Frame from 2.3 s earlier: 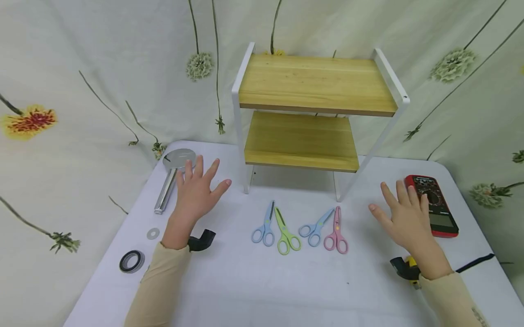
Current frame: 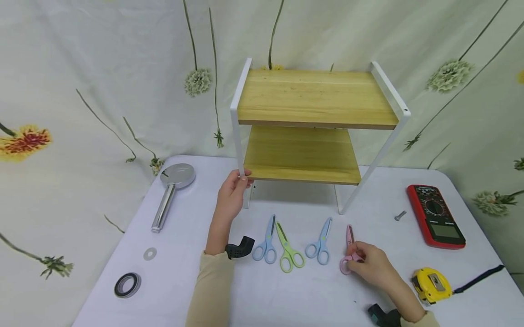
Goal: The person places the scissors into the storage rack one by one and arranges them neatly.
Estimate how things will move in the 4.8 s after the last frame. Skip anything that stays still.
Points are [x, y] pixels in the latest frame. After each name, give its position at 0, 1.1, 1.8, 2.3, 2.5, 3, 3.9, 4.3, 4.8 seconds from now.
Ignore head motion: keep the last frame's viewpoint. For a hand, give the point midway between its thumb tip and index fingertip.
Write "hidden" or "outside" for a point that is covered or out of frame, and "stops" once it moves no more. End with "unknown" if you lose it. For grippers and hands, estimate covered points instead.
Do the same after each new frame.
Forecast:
pink scissors: [350, 252] [283, 92] [258, 93] stops
right hand: [336, 257] [262, 110] [237, 101] [240, 99] [240, 100] [253, 138] [309, 248] [309, 247] [316, 246]

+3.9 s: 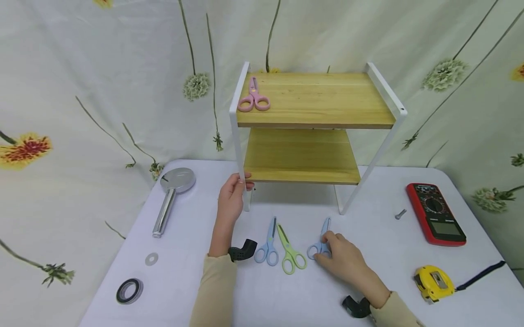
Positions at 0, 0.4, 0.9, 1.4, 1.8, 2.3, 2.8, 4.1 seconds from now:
light blue scissors: [323, 242] [318, 242] [326, 245] [327, 242] [312, 232] [307, 99] [285, 89] [286, 95]
right hand: [310, 249] [310, 248] [317, 247] [316, 244] [304, 239] [294, 114] [270, 94] [280, 86]

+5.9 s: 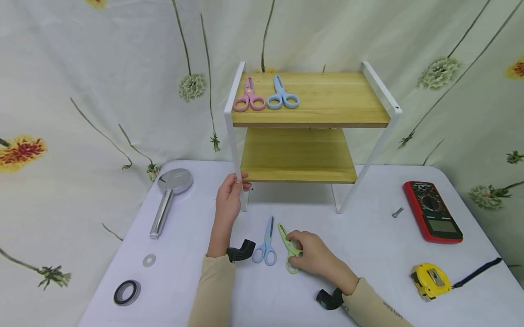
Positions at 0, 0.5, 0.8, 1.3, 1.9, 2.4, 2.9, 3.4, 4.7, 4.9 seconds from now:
green scissors: [291, 249] [291, 250] [291, 249] [302, 221] [329, 88] [311, 93] stops
right hand: [278, 249] [277, 255] [277, 253] [289, 226] [312, 93] [297, 93] [297, 100] [293, 102] [307, 151] [287, 195]

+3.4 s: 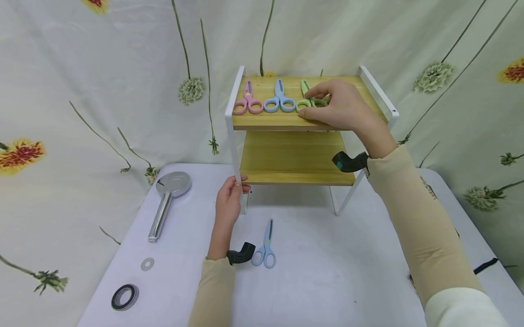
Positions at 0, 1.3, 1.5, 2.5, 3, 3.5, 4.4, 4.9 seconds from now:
right hand: [291, 105] [306, 152] [286, 197] [253, 254] [254, 253] [261, 253] [263, 255] [258, 248]

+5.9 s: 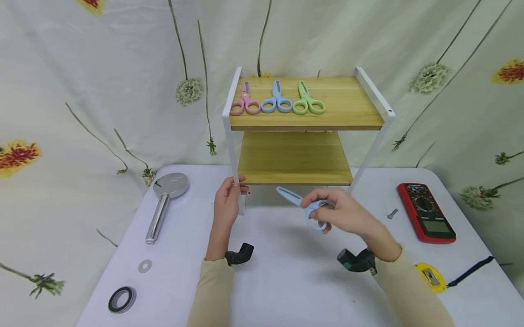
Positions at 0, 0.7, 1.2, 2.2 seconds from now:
light blue scissors: [305, 205] [341, 88] [335, 96] [336, 97]
right hand: [297, 211] [324, 93] [327, 101] [321, 107]

